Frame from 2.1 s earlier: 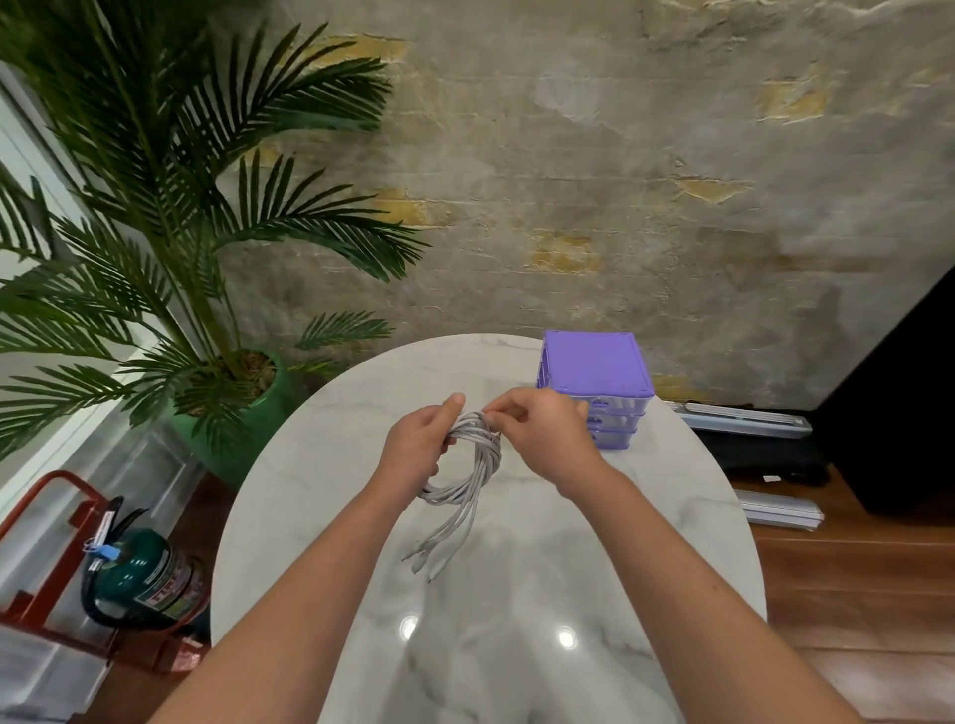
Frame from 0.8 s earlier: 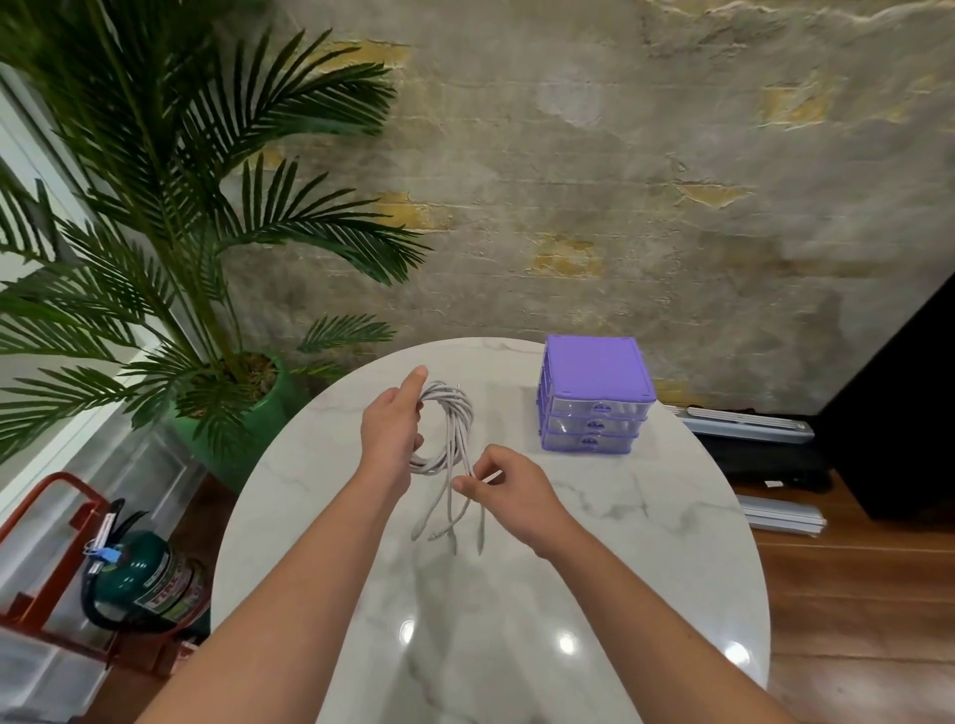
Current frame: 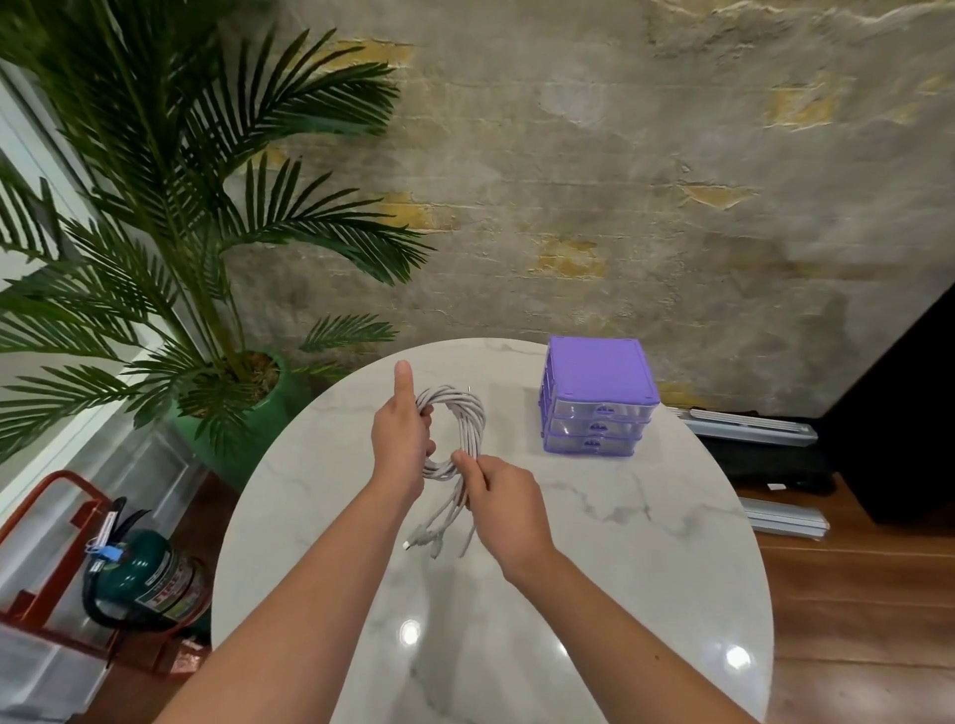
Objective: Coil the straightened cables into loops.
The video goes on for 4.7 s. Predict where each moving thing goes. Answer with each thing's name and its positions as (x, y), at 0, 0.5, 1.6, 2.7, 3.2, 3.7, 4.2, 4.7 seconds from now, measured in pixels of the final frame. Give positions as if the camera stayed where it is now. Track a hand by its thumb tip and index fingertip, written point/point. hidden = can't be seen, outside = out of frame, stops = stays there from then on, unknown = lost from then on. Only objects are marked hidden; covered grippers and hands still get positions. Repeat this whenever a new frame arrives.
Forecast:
bundle of grey cables: (449, 436) (464, 432) (494, 488) (484, 466) (488, 471) (489, 469) (494, 480) (494, 484)
left hand: (397, 361)/(429, 415) (441, 372)/(443, 414) (505, 469)/(488, 477) (466, 403)/(471, 457) (479, 412)/(473, 457) (482, 408)/(466, 453) (493, 420)/(474, 463) (495, 422)/(475, 461)
right hand: (459, 451)/(473, 501) (478, 444)/(473, 472) (497, 414)/(518, 439) (513, 465)/(495, 450) (499, 470)/(493, 468) (491, 457)/(478, 463) (479, 471)/(480, 478) (473, 476)/(483, 488)

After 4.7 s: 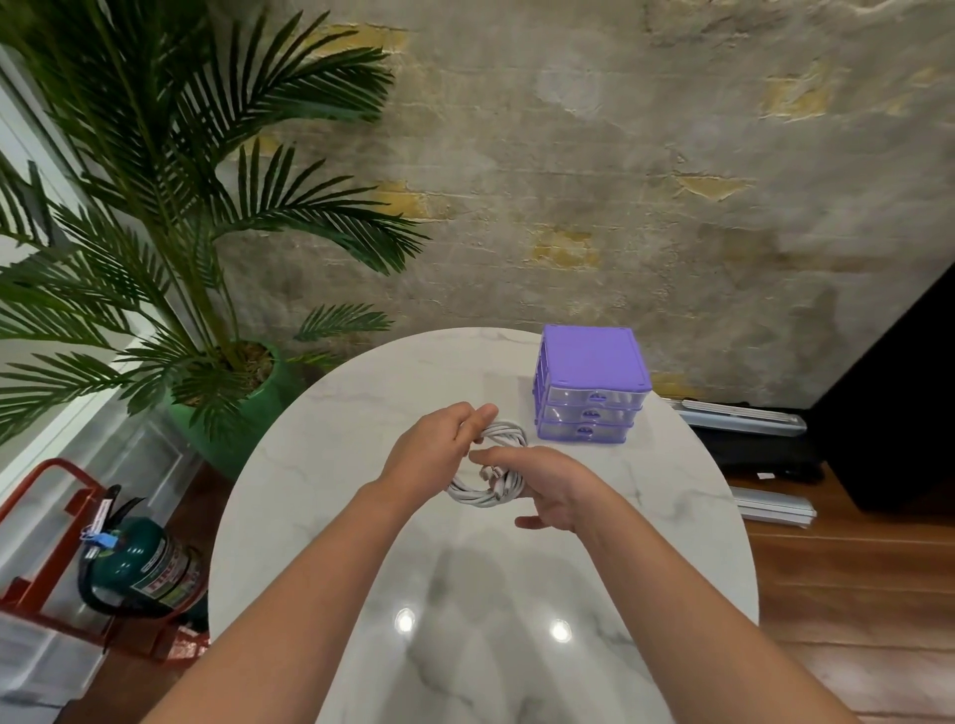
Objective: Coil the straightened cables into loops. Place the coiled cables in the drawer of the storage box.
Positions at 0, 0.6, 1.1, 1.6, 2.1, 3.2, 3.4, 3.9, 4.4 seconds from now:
bundle of grey cables: (488, 466) (497, 457) (502, 463) (502, 459) (497, 470) (565, 534) (575, 553) stops
left hand: (489, 406)/(469, 444) (496, 394)/(479, 434) (503, 404)/(482, 441) (495, 400)/(478, 438) (486, 415)/(485, 456) (555, 544)/(549, 509) (570, 553)/(559, 526) (569, 539)/(554, 526) (575, 398)/(559, 404)
right hand: (467, 458)/(477, 471) (489, 465)/(482, 471) (496, 489)/(501, 487) (495, 479)/(503, 460) (501, 481)/(505, 468) (581, 542)/(597, 542) (586, 556)/(602, 555) (623, 539)/(614, 567) (601, 464)/(599, 473)

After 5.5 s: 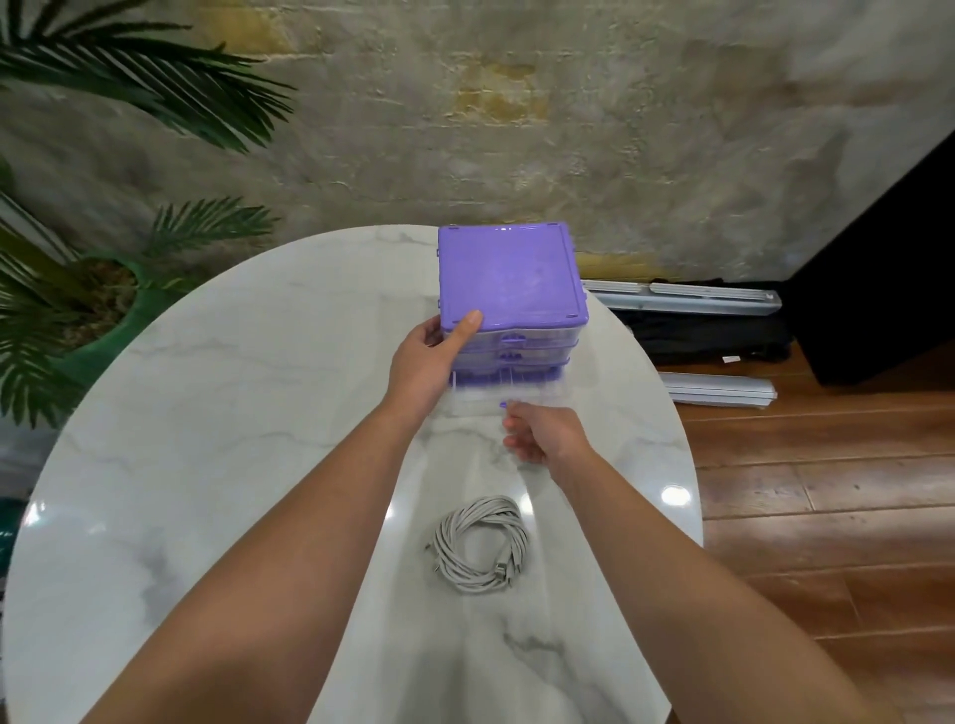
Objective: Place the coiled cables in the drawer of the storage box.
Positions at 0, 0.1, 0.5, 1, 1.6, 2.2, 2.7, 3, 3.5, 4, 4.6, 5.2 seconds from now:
bundle of grey cables: (479, 545) (479, 545) (479, 545) (479, 545) (483, 544) (495, 474) (505, 410) (501, 410) (505, 414) (505, 414) (500, 383) (503, 370)
clear plastic drawer with purple handle: (506, 391) (507, 393) (506, 410) (507, 429) (502, 432) (502, 432) (502, 432) (502, 432) (502, 432) (507, 428) (508, 391) (508, 378)
left hand: (476, 314)/(467, 318) (477, 316)/(466, 319) (475, 316)/(462, 317) (474, 316)/(464, 317) (458, 507)/(458, 514) (448, 433)/(462, 443) (453, 427)/(447, 403) (451, 431)/(447, 406) (450, 411)/(447, 402) (490, 323)/(481, 329) stops
right hand: (510, 407)/(507, 415) (521, 399)/(521, 414) (529, 417)/(557, 424) (535, 452)/(566, 452) (501, 530)/(516, 521) (531, 468)/(539, 462) (544, 408)/(541, 423) (549, 402)/(544, 410) (550, 411)/(548, 401) (529, 464)/(572, 421) (521, 402)/(578, 353) (521, 377)/(547, 357)

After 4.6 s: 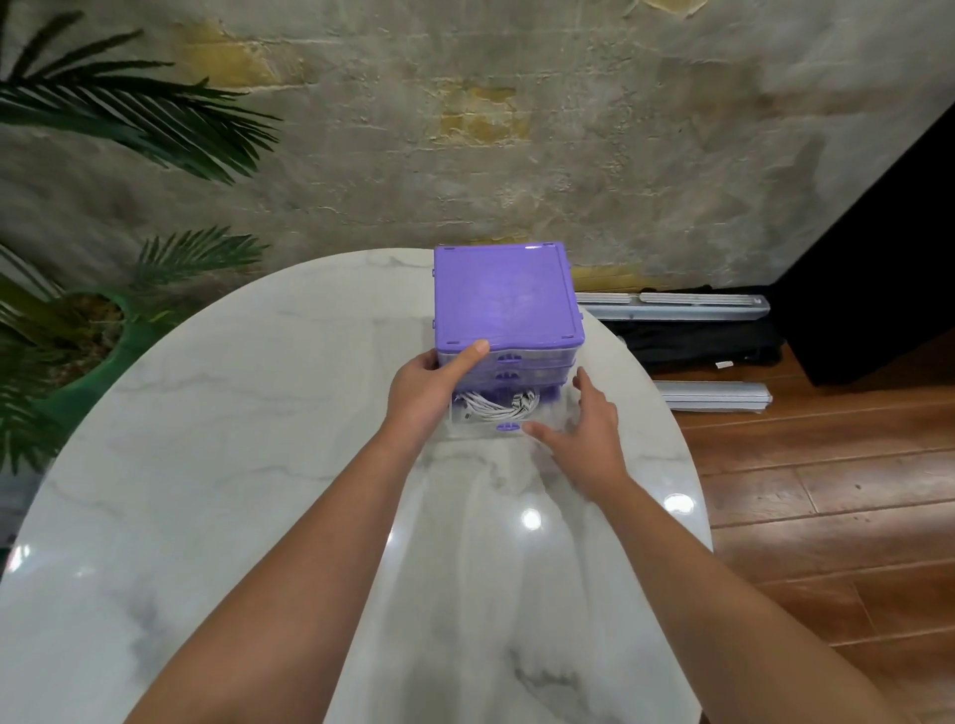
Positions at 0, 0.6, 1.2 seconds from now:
clear plastic drawer with purple handle: (506, 412) (506, 399) (507, 392)
right hand: (520, 423)/(575, 370) (519, 398)/(544, 376) (538, 387)/(562, 373)

